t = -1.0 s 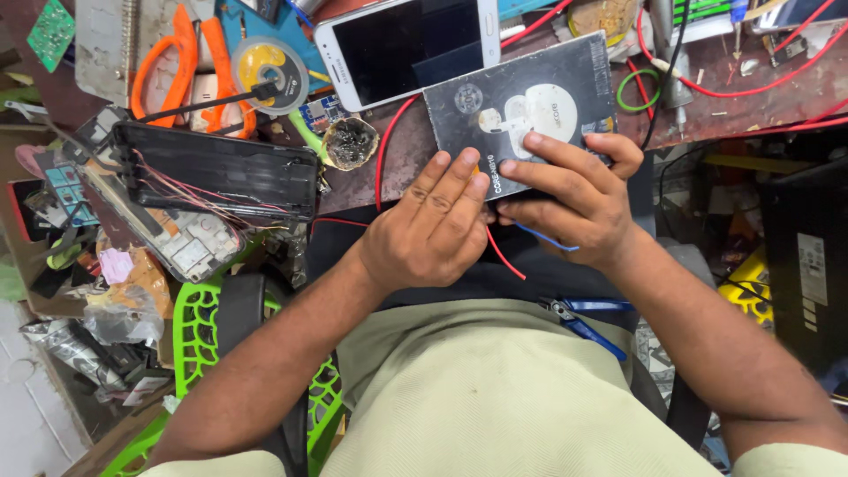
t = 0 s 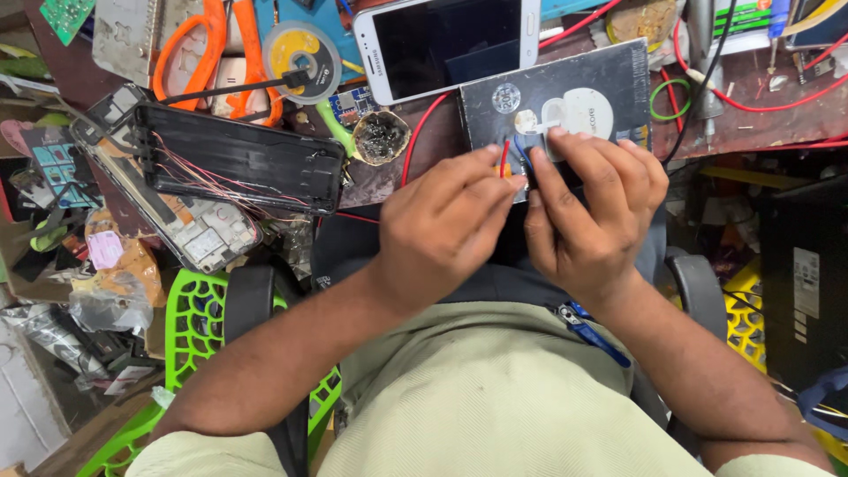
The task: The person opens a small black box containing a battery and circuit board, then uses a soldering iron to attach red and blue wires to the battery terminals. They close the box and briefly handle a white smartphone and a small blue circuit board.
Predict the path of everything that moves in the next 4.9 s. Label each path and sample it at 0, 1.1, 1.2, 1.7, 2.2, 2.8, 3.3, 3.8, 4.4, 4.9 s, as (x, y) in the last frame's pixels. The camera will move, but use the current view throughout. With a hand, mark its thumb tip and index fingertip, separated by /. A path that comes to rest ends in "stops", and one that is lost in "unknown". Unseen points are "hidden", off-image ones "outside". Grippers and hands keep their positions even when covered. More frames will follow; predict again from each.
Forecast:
black earbuds box: (556, 113) (559, 126) stops
small blue circuit board: (352, 102) (352, 102) (352, 102) (352, 102) (352, 102) (352, 102) (352, 102) (352, 107) (342, 102) (332, 84)
short blue wire: (522, 154) (571, 235) (576, 235) (578, 216) (581, 217) (579, 225) stops
short red wire: (505, 156) (543, 209) (551, 203) (549, 194) (543, 192) (540, 196) (543, 214) stops
left hand: (512, 189)/(509, 174) (557, 267)/(553, 233) (547, 253)/(549, 227) (542, 230)/(541, 219) (544, 223)/(537, 219) (531, 227)/(526, 221) (325, 121)/(316, 119) (355, 130)/(323, 104) (318, 105)/(310, 93) (290, 106)/(280, 99)
right hand: (536, 190)/(536, 152) (570, 228)/(584, 231) (573, 229)/(586, 228) (607, 214)/(618, 205) (617, 225)/(635, 205) (592, 233)/(631, 208) (617, 174)/(633, 160) (572, 192)/(580, 163) stops

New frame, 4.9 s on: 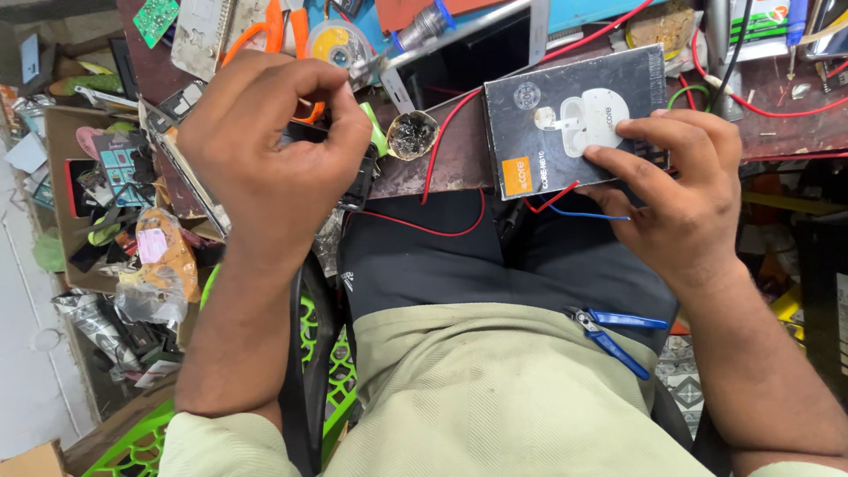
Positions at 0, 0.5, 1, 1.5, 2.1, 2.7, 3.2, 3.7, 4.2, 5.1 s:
white smartphone: (464, 56) (464, 56) (464, 56) (504, 25) (535, 139) (535, 133) stops
small blue circuit board: (371, 72) (445, 68) (411, 48) (425, 35) (454, 78) (466, 22) stops
left hand: (336, 84)/(328, 75) (418, 102)/(414, 95) (378, 78)/(368, 63) (363, 95)/(342, 76) (415, 83)/(402, 55) (493, 199)/(485, 90) (490, 184)/(475, 90) (489, 180)/(482, 84) (495, 182)/(486, 80) (484, 192)/(489, 90)
right hand: (589, 184)/(592, 153) (588, 182)/(591, 149) (594, 58)/(594, 5) outside (572, 98)/(583, 77) (598, 166)/(622, 118) (592, 170)/(626, 122) stops

